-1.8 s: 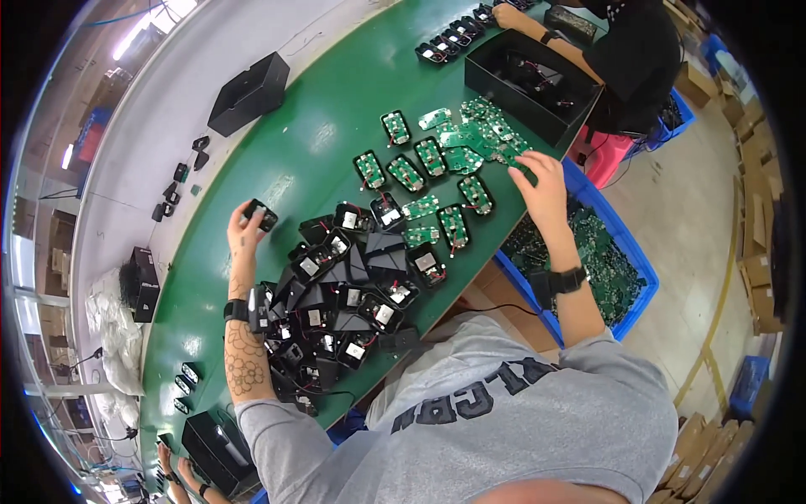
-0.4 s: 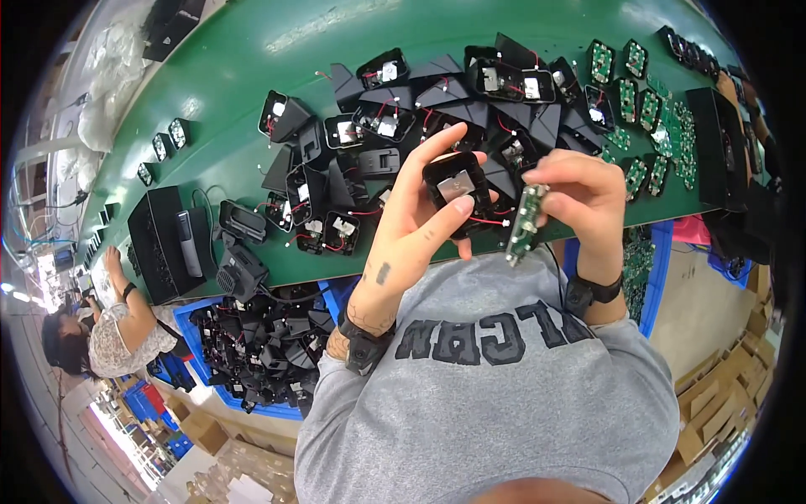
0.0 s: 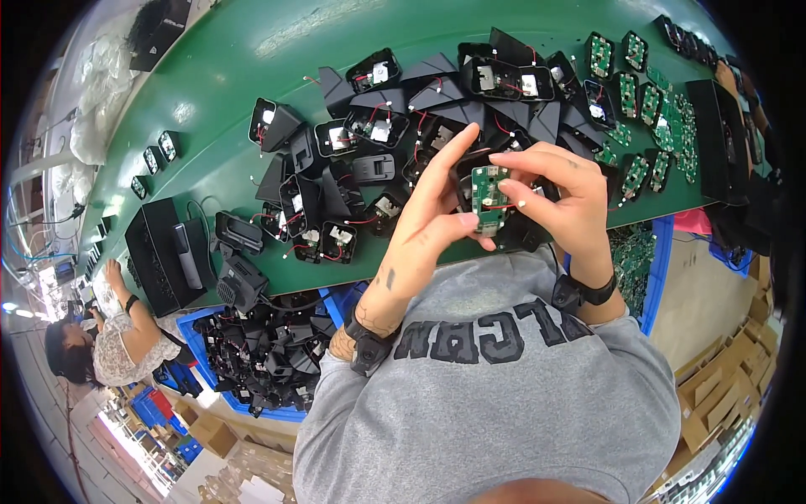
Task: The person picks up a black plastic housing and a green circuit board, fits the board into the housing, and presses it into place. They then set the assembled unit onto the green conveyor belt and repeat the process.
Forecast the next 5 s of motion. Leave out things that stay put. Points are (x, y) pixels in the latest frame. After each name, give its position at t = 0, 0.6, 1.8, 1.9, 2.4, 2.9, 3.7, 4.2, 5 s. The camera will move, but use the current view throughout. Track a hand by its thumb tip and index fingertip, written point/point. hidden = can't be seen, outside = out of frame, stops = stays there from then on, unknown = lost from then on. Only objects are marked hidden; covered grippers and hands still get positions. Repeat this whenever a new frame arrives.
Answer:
black plastic housing: (476, 192) (489, 194) (473, 164) (473, 165) (462, 179) (464, 170) (472, 179) (491, 264) (458, 226)
green circuit board: (489, 199) (490, 191) (472, 166) (473, 167) (462, 182) (477, 169) (488, 177) (497, 266) (455, 225)
left hand: (481, 215)/(468, 127) (491, 211)/(487, 145) (486, 185)/(439, 109) (484, 189)/(443, 115) (464, 192)/(432, 140) (466, 189)/(460, 138) (470, 191)/(464, 146) (485, 227)/(477, 174) (445, 188)/(472, 169)
right hand: (509, 190)/(497, 158) (483, 202)/(471, 156) (488, 183)/(492, 168) (500, 171)/(502, 163) (502, 174)/(500, 172) (495, 188)/(500, 181) (493, 184)/(501, 175) (503, 236)/(520, 223) (484, 232)/(481, 221)

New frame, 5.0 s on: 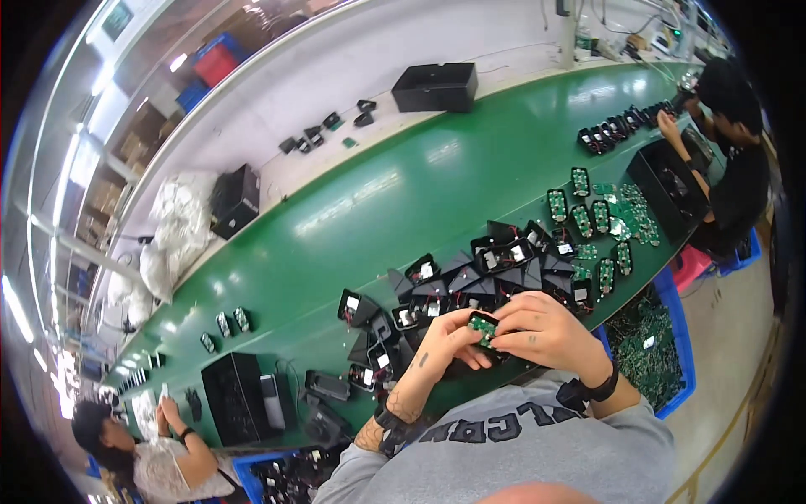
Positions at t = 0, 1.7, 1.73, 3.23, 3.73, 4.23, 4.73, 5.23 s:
black plastic housing: (484, 330) (529, 343) (532, 345) (372, 228) stops
green circuit board: (482, 330) (529, 342) (532, 344) (371, 228) stops
black housing with green board: (623, 258) (623, 258) (623, 258) (623, 260) (620, 237) (510, 277) (491, 285) (496, 280)
left hand: (478, 331)/(492, 317) (514, 342)/(521, 331) (514, 346)/(521, 335) (384, 322)/(374, 300) (501, 300)/(503, 278) (501, 291)/(494, 265) (484, 296)/(480, 274) (492, 296)/(482, 273)
right hand: (506, 348)/(501, 340) (540, 360)/(533, 355) (542, 364)/(535, 360) (614, 264)/(630, 246) (618, 251)/(627, 229) (517, 306)/(512, 273) (509, 294)/(504, 276) (519, 277)/(513, 273)

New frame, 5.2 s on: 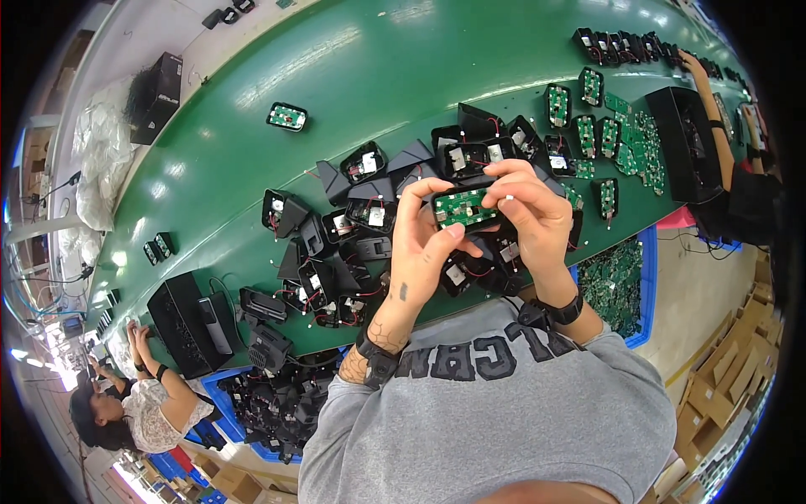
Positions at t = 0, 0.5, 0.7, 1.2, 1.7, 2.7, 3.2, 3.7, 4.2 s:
black housing with green board: (465, 207) (466, 209) (469, 211) (479, 216) (485, 225) (477, 237) (466, 209) (465, 177) (388, 99)
left hand: (456, 223)/(445, 184) (471, 234)/(463, 183) (474, 237)/(465, 186) (481, 240)/(480, 192) (490, 246)/(477, 198) (453, 231)/(468, 207) (464, 226)/(454, 181) (458, 195)/(440, 152) (365, 109)/(365, 70)
right hand: (498, 203)/(490, 195) (492, 220)/(495, 216) (495, 223)/(500, 221) (500, 229)/(507, 228) (507, 240)/(517, 235) (493, 259)/(485, 251) (482, 219)/(484, 205) (481, 236)/(472, 188) (516, 208)/(550, 127)

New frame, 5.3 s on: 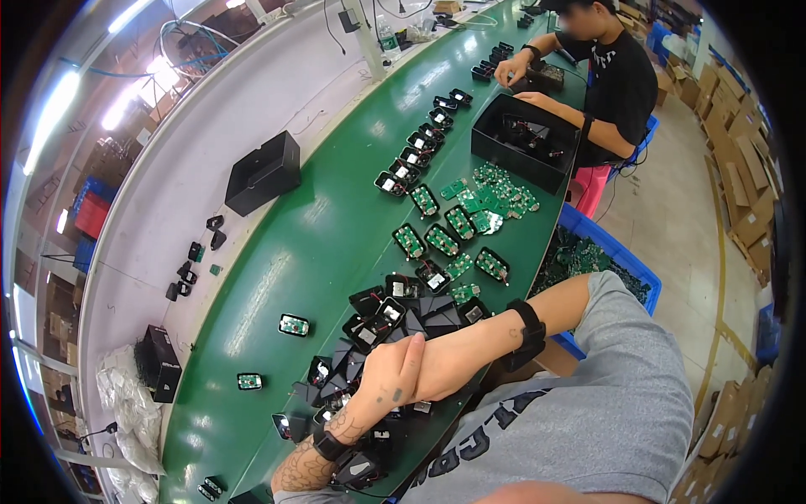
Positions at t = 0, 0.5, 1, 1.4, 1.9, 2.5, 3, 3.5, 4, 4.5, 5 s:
black housing with green board: (409, 242) (409, 242) (409, 242) (412, 241) (379, 332) (396, 393) (391, 386) (404, 382) (410, 373) stops
left hand: (420, 338)/(414, 358) (415, 337)/(415, 358) (379, 341)/(414, 340) (375, 410)/(393, 389) (376, 407)/(374, 377) (400, 401)/(385, 380) (397, 390)/(385, 373) (410, 384)/(400, 365) (415, 379)/(407, 359) (410, 384)/(391, 362) (413, 383)/(392, 360)
right hand: (427, 398)/(406, 398) (426, 401)/(414, 400) (436, 380)/(415, 377) (419, 254)/(403, 223) (410, 336)/(361, 317) (416, 396)/(407, 387) (408, 391)/(405, 384) (409, 382)/(408, 376) (413, 365)/(411, 362) (421, 372)/(421, 366) (424, 372)/(424, 367)

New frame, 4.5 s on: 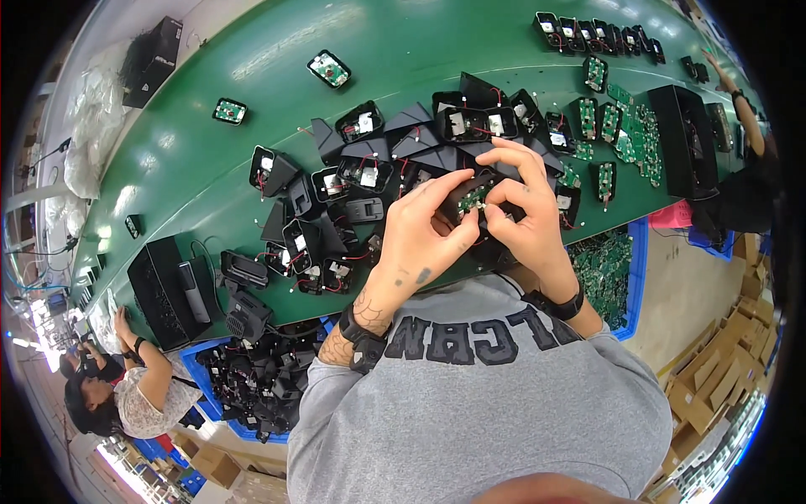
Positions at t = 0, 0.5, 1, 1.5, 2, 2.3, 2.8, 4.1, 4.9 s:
black housing with green board: (472, 197) (474, 199) (465, 201) (463, 208) (466, 209) (461, 188) (505, 136) (365, 65) (365, 65)
black housing with green board: (606, 180) (606, 180) (606, 180) (606, 180) (606, 180) (606, 180) (606, 180) (451, 193) (464, 194)
left hand: (470, 215)/(468, 173) (472, 215)/(471, 172) (469, 216)/(464, 176) (462, 213)/(464, 196) (465, 218)/(467, 202) (466, 198)/(464, 173) (513, 132)/(513, 132) (454, 193)/(459, 174) (471, 196)/(474, 175)
right hand: (493, 212)/(499, 207) (494, 215)/(500, 209) (485, 209)/(490, 209) (493, 220)/(494, 207) (487, 211)/(491, 201) (488, 197)/(490, 190) (533, 198)/(537, 154) (491, 221)/(489, 201) (485, 199)/(487, 190)

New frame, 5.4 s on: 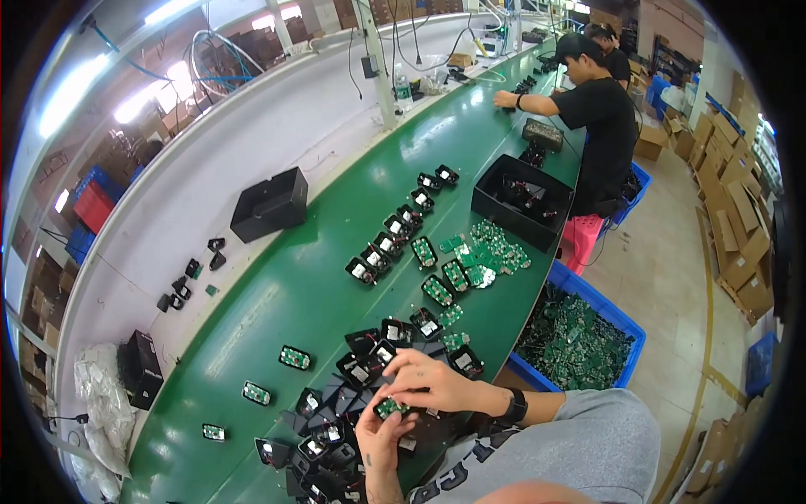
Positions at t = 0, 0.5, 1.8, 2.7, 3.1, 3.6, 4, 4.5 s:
black housing with green board: (392, 406) (386, 389) (400, 390) (411, 413) (401, 400) (389, 390) (414, 406) (423, 395)
left hand: (397, 413)/(386, 390) (390, 403)/(366, 374) (402, 407)/(376, 377) (391, 419)/(408, 398) (393, 414)/(370, 386) (391, 406)/(367, 383) (409, 418)/(396, 389) (431, 403)/(417, 376)
right hand: (398, 401)/(388, 394) (407, 395)/(413, 389) (414, 393)/(412, 390) (424, 415)/(413, 413) (409, 398)/(409, 396) (407, 404)/(408, 396) (424, 409)/(421, 392) (438, 396)/(434, 382)

